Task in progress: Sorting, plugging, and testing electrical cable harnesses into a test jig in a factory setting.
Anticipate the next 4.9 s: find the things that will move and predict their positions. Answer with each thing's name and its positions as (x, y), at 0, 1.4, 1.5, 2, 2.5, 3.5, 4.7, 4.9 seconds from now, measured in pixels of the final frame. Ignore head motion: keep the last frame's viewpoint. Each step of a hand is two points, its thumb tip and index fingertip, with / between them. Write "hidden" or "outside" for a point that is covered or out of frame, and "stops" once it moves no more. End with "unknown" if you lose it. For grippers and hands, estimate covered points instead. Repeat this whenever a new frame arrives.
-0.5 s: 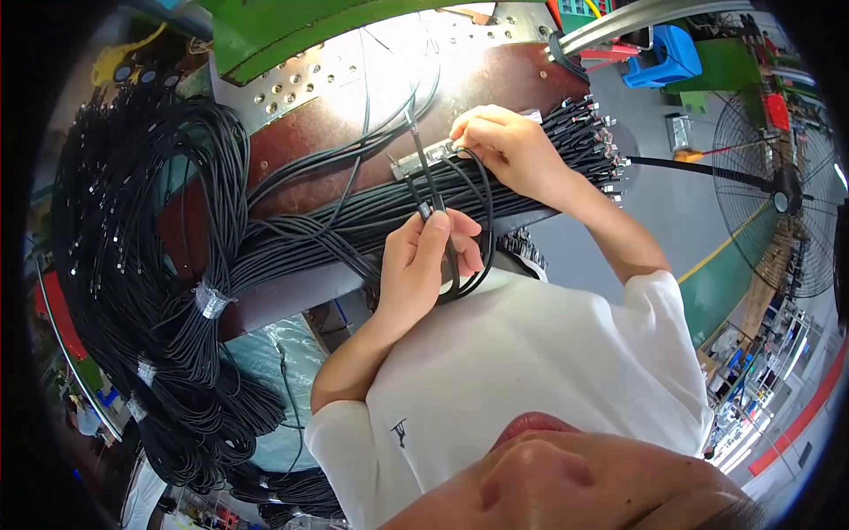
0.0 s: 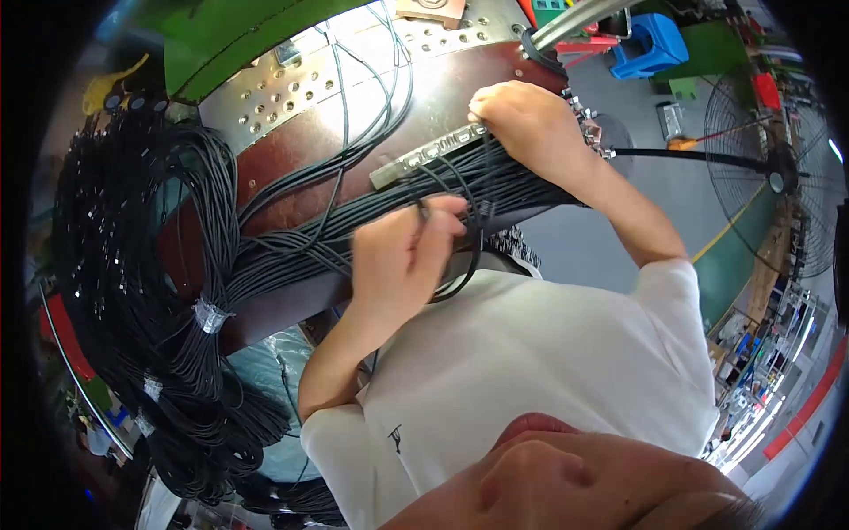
slotted metal jig bar: (444, 147) (447, 136) (447, 133) (442, 135) (439, 136) (420, 142) hidden hidden
small bunch of black cables: (471, 238) (474, 214) (477, 213) (477, 209) (477, 209) (453, 218) (389, 91) (388, 95)
small bunch of black cables: (379, 113) (379, 113) (379, 113) (391, 92) (369, 78) hidden hidden hidden
left hand: (431, 206)/(455, 212) (409, 179)/(416, 152) (381, 150)/(386, 120) (379, 7)/(405, 12) (339, 27)/(383, 33) (441, 176)/(450, 175) (327, 26)/(309, 21) (330, 21)/outside
right hand: (481, 129)/(474, 119) (496, 141)/(490, 131) (495, 139)/(493, 130) (507, 125)/(494, 119) outside (455, 158)/(448, 129) (403, 17)/(390, 14) (391, 28)/(387, 24)

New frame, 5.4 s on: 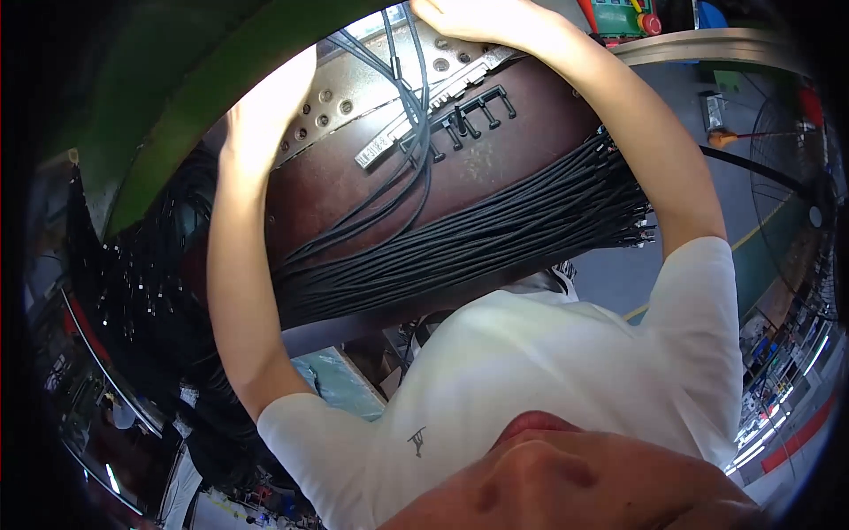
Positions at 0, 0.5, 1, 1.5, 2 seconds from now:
left hand: (306, 41)/(299, 24) (376, 13)/(355, 7) (380, 16)/(366, 8) (390, 33)/(383, 22) (389, 36)/(383, 29)
right hand: (416, 15)/(420, 10) (413, 1)/outside (426, 13)/(418, 7) (427, 10)/(422, 2) (413, 5)/(412, 14)

